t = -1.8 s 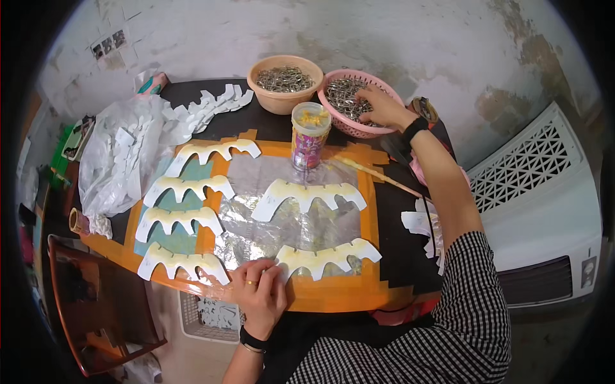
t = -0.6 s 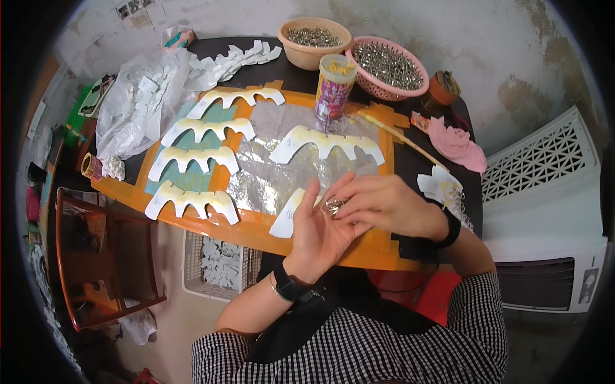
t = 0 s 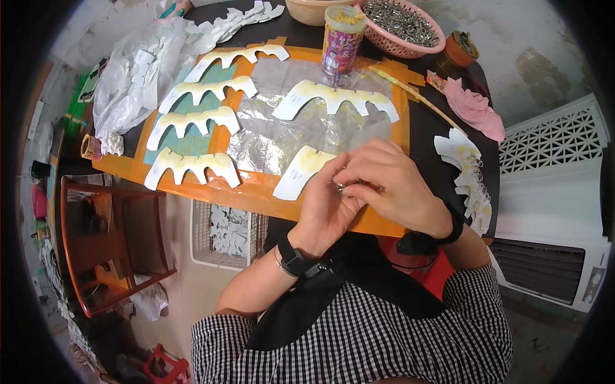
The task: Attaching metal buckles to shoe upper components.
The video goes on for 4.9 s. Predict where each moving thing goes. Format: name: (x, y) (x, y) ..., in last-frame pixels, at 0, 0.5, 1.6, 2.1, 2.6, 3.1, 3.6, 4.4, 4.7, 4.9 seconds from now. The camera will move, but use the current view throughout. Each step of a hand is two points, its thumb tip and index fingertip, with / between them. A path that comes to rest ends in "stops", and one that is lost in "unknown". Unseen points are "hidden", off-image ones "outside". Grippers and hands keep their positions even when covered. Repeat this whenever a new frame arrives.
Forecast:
bunch of metal buckles: (341, 188) (288, 204) (307, 204) (307, 203) (307, 203) (306, 203) (274, 195) (279, 199) stops
oval metal buckle: hidden (344, 139) (327, 136) (320, 151) stops
oval metal buckle: hidden hidden hidden hidden hidden hidden (301, 198) (351, 150) (345, 157) (344, 159)
left hand: (339, 152)/(360, 156) (313, 187)/(328, 186) (300, 197)/(312, 180) (301, 197)/(312, 181) (300, 197)/(311, 181) (300, 197)/(311, 182) (285, 185)/(297, 172) stops
right hand: (353, 192)/(351, 181) (349, 131)/(345, 126) (325, 131)/(323, 128) (318, 148)/(319, 143) (320, 146)/(324, 142) (326, 141)/(325, 137) (312, 192)/(311, 183) (349, 152)/(347, 146) (345, 152)/(347, 149) (343, 154)/(346, 151)

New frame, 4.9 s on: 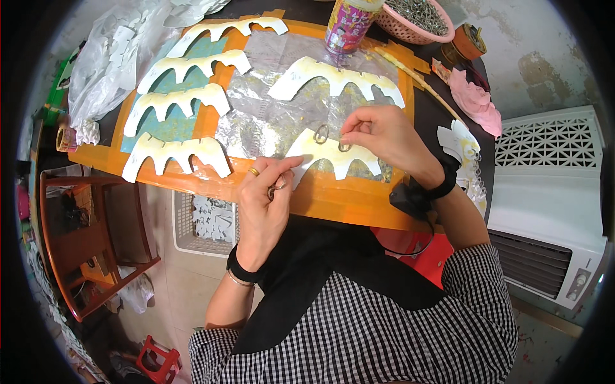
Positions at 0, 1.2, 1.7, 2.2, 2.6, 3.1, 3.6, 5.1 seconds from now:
bunch of metal buckles: (275, 188) (297, 179) (280, 191) (282, 195) (281, 200) hidden hidden hidden
oval metal buckle: hidden (310, 159) (329, 106) (338, 60) (325, 62) (330, 72) (346, 61) (303, 67)
left hand: (285, 176)/(296, 162) (300, 151)/(311, 132) (280, 165)/(297, 152) (282, 171)/(299, 157) (282, 174)/(303, 166) (263, 83)/(260, 83) (282, 86)/(266, 83) (278, 103)/(267, 93)
right hand: (346, 140)/(348, 137) (322, 164)/(320, 157) (341, 102)/(340, 105) (341, 55)/(342, 52) (328, 59)/(330, 55) (336, 70)/(336, 67) (353, 64)/(354, 60) (304, 64)/(304, 63)

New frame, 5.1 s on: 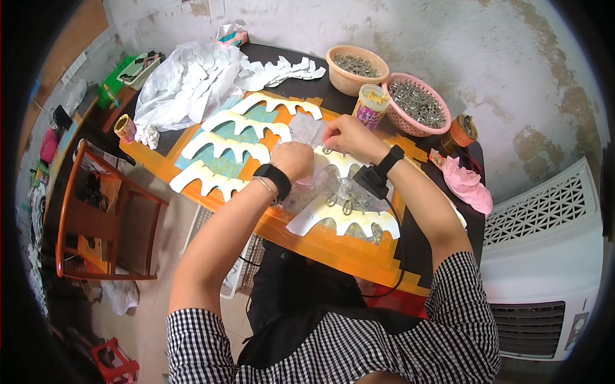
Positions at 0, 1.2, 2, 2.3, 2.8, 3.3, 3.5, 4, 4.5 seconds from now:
bunch of metal buckles: hidden hidden hidden hidden hidden (293, 172) (268, 180) hidden hidden
oval metal buckle: hidden (314, 153) (344, 156) (344, 155) (342, 154) hidden hidden hidden hidden
oval metal buckle: hidden hidden hidden hidden hidden (298, 161) (274, 169) (230, 159) (213, 166)
left hand: (305, 173)/(298, 164) (320, 164)/(306, 166) (330, 174)/(327, 169) (333, 175)/(342, 164) (332, 174)/(341, 163) (288, 139)/(308, 151) (262, 152)/(283, 164) (197, 187)/(206, 181) (191, 181)/(198, 176)
right hand: (329, 146)/(329, 145) (321, 150)/(319, 148) (345, 150)/(346, 146) (343, 151)/(344, 148) (343, 151)/(344, 148) (304, 163)/(303, 159) (279, 167)/(281, 165) (232, 153)/(231, 153) (213, 159)/(214, 160)

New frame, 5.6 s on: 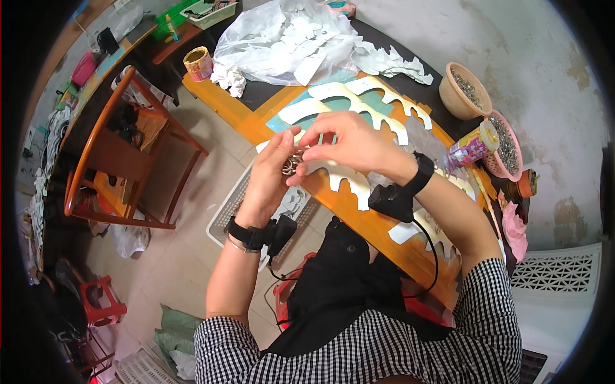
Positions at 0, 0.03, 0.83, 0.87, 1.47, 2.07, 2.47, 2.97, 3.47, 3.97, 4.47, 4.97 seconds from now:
bunch of metal buckles: (291, 164) (295, 166) hidden hidden hidden hidden (312, 174) (315, 162) (315, 163) hidden hidden hidden
oval metal buckle: (300, 154) (301, 155) (323, 154) stops
oval metal buckle: hidden hidden hidden hidden hidden hidden hidden (325, 151) (330, 140) (361, 122) (339, 104) (323, 111)
left hand: (286, 133)/(301, 132) (289, 133)/(304, 133) (304, 172)/(314, 164) (305, 172)/(315, 163) (310, 172)/(320, 163) (313, 157)/(313, 137) (318, 143)/(308, 123) (316, 128)/(333, 128) (320, 132)/(335, 135) (295, 108)/(285, 109) (286, 115)/(279, 115) (286, 115)/(280, 115)
right hand: (310, 153)/(310, 147) (311, 154)/(311, 148) (327, 148)/(334, 148) (327, 148)/(335, 148) (327, 146)/(336, 147) (328, 141)/(337, 141) (324, 161)/(317, 166) (326, 144)/(321, 150) (338, 132)/(334, 140) (366, 108)/(367, 115) (338, 101)/(334, 96) (323, 108)/(325, 105)

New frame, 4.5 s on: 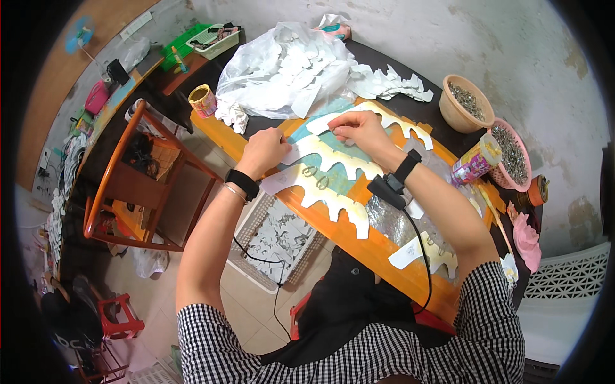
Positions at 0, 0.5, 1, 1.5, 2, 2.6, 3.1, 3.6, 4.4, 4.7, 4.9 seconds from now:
bunch of metal buckles: hidden hidden hidden hidden (288, 153) hidden hidden hidden hidden hidden (310, 162)
oval metal buckle: (335, 133) (321, 141) stops
oval metal buckle: hidden hidden hidden hidden (288, 149) (331, 140) (336, 152) stops
left hand: (286, 147)/(280, 148) (286, 148)/(281, 148) (286, 148)/(282, 148) (285, 145)/(281, 148) (310, 157)/(310, 131) (311, 164)/(320, 162) (310, 167)/(321, 168) (309, 164)/(319, 167) (307, 164)/(319, 166) (312, 160)/(322, 159) (323, 137)/(327, 133)
right hand: (334, 131)/(330, 126) (321, 138)/(323, 135) (322, 139)/(325, 136) (324, 139)/(323, 137) (298, 144)/(295, 140) (334, 135)/(329, 134) (336, 148)/(337, 145) (336, 148)/(337, 145) (339, 146)/(337, 145) (341, 146)/(336, 144) (338, 138)/(333, 137)

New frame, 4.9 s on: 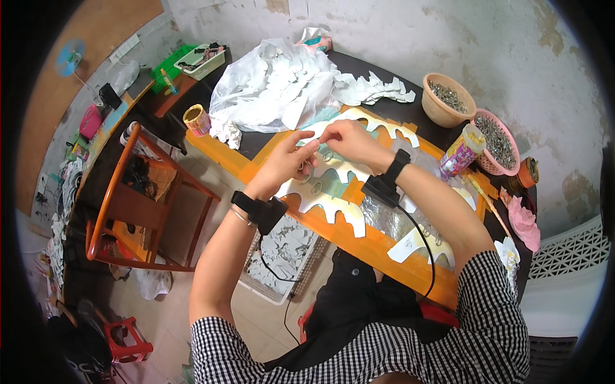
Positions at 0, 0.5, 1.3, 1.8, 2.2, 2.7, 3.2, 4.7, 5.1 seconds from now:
oval metal buckle: hidden (326, 144) (347, 115) (346, 112) (340, 116) (357, 89) (365, 93) (332, 115) (335, 128)
white scalloped shoe upper piece: (381, 123) (381, 123) (381, 115) (382, 107) (380, 107) stops
left hand: (314, 143)/(318, 140) (319, 135)/(330, 143) (297, 134)/(308, 137) (298, 133)/(307, 138) (297, 133)/(307, 137) (296, 135)/(307, 139) (300, 125)/(313, 127) (302, 138)/(311, 137) (305, 138)/(311, 138)
right hand: (329, 143)/(324, 143) (326, 148)/(326, 149) (351, 118)/(358, 121) (346, 114)/(350, 117) (342, 114)/(344, 117) (356, 91)/(358, 94) (365, 88)/(364, 90) (334, 113)/(333, 114) (335, 122)/(335, 123)

